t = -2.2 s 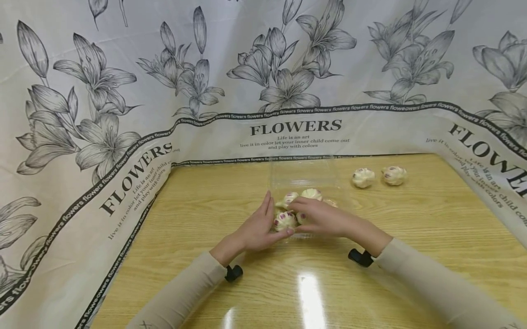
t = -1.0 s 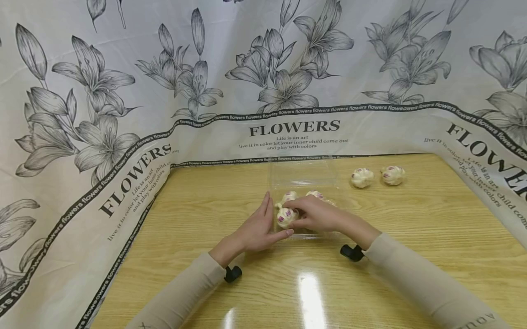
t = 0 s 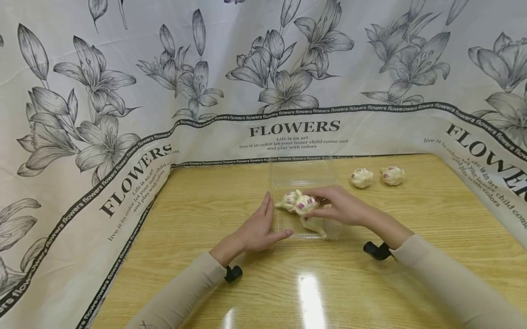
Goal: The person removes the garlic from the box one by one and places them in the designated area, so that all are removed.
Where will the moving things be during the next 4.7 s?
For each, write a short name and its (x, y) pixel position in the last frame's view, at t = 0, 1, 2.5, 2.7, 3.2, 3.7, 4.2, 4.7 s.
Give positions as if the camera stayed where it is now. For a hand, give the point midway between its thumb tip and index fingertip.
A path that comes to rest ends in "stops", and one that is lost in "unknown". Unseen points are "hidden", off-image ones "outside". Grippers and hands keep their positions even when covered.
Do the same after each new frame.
white garlic bulb with purple marks: (305, 205) (337, 197) (390, 189) (399, 189) (417, 187) (419, 181) (420, 178) (423, 176)
right hand: (313, 204) (344, 197) (399, 188) (407, 188) (423, 185) (426, 178) (428, 175) (431, 172)

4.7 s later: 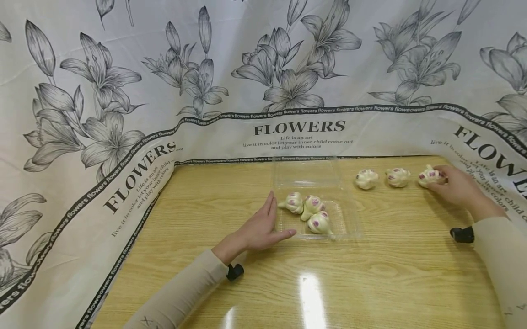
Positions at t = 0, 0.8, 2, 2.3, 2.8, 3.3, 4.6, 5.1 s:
right hand: (438, 174) (439, 173) (441, 169) (441, 169) (441, 169) (446, 168) (402, 177) (384, 178)

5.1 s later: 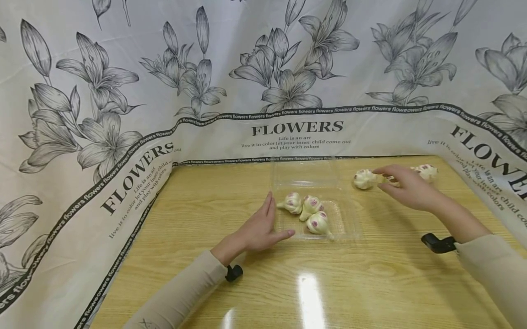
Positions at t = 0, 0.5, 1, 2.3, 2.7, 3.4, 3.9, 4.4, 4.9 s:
white garlic bulb with purple marks: (317, 223) (317, 223) (317, 223) (305, 224) (294, 224) (290, 223) stops
right hand: (382, 178) (360, 190) (341, 200) (315, 220) (300, 220) (298, 220) (300, 220) (296, 217) (296, 220)

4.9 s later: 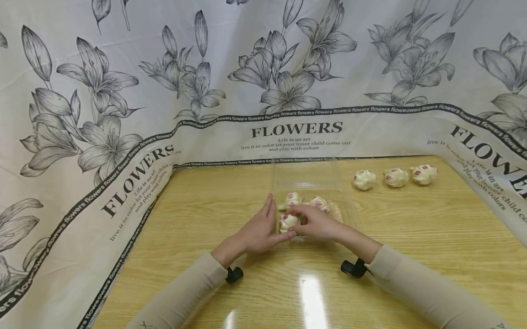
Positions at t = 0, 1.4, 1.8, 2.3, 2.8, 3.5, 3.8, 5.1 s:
white garlic bulb with purple marks: (289, 223) (288, 223) (294, 219) (304, 214) (322, 207) (345, 196) (355, 194) (373, 201)
right hand: (295, 221) (296, 224) (301, 220) (312, 217) (329, 209) (352, 197) (362, 193) (379, 202)

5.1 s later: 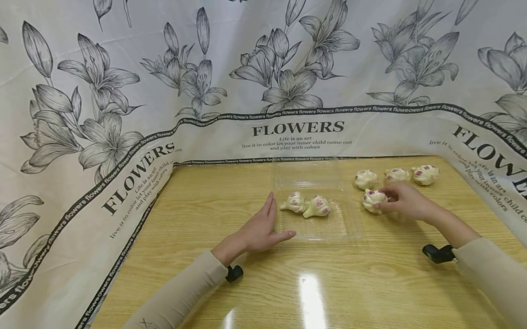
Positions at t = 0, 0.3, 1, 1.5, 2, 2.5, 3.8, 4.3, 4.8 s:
white garlic bulb with purple marks: (318, 207) (318, 207) (318, 207) (318, 207) (318, 207) (318, 207) (313, 218) (308, 225) (305, 225)
right hand: (381, 202) (382, 201) (386, 198) (390, 196) (385, 192) (356, 200) (325, 213) (320, 224) (314, 224)

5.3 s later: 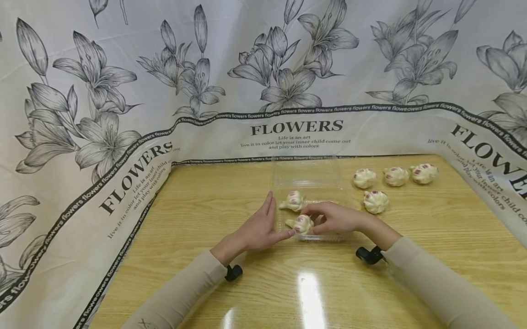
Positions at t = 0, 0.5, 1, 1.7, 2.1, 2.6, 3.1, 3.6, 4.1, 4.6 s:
white garlic bulb with purple marks: (302, 224) (301, 223) (300, 223) (303, 223) (311, 218) (332, 207) (350, 197) (370, 188) (389, 186) (404, 191)
right hand: (312, 224) (309, 223) (307, 223) (310, 224) (318, 217) (339, 206) (358, 196) (379, 187) (396, 183) (411, 189)

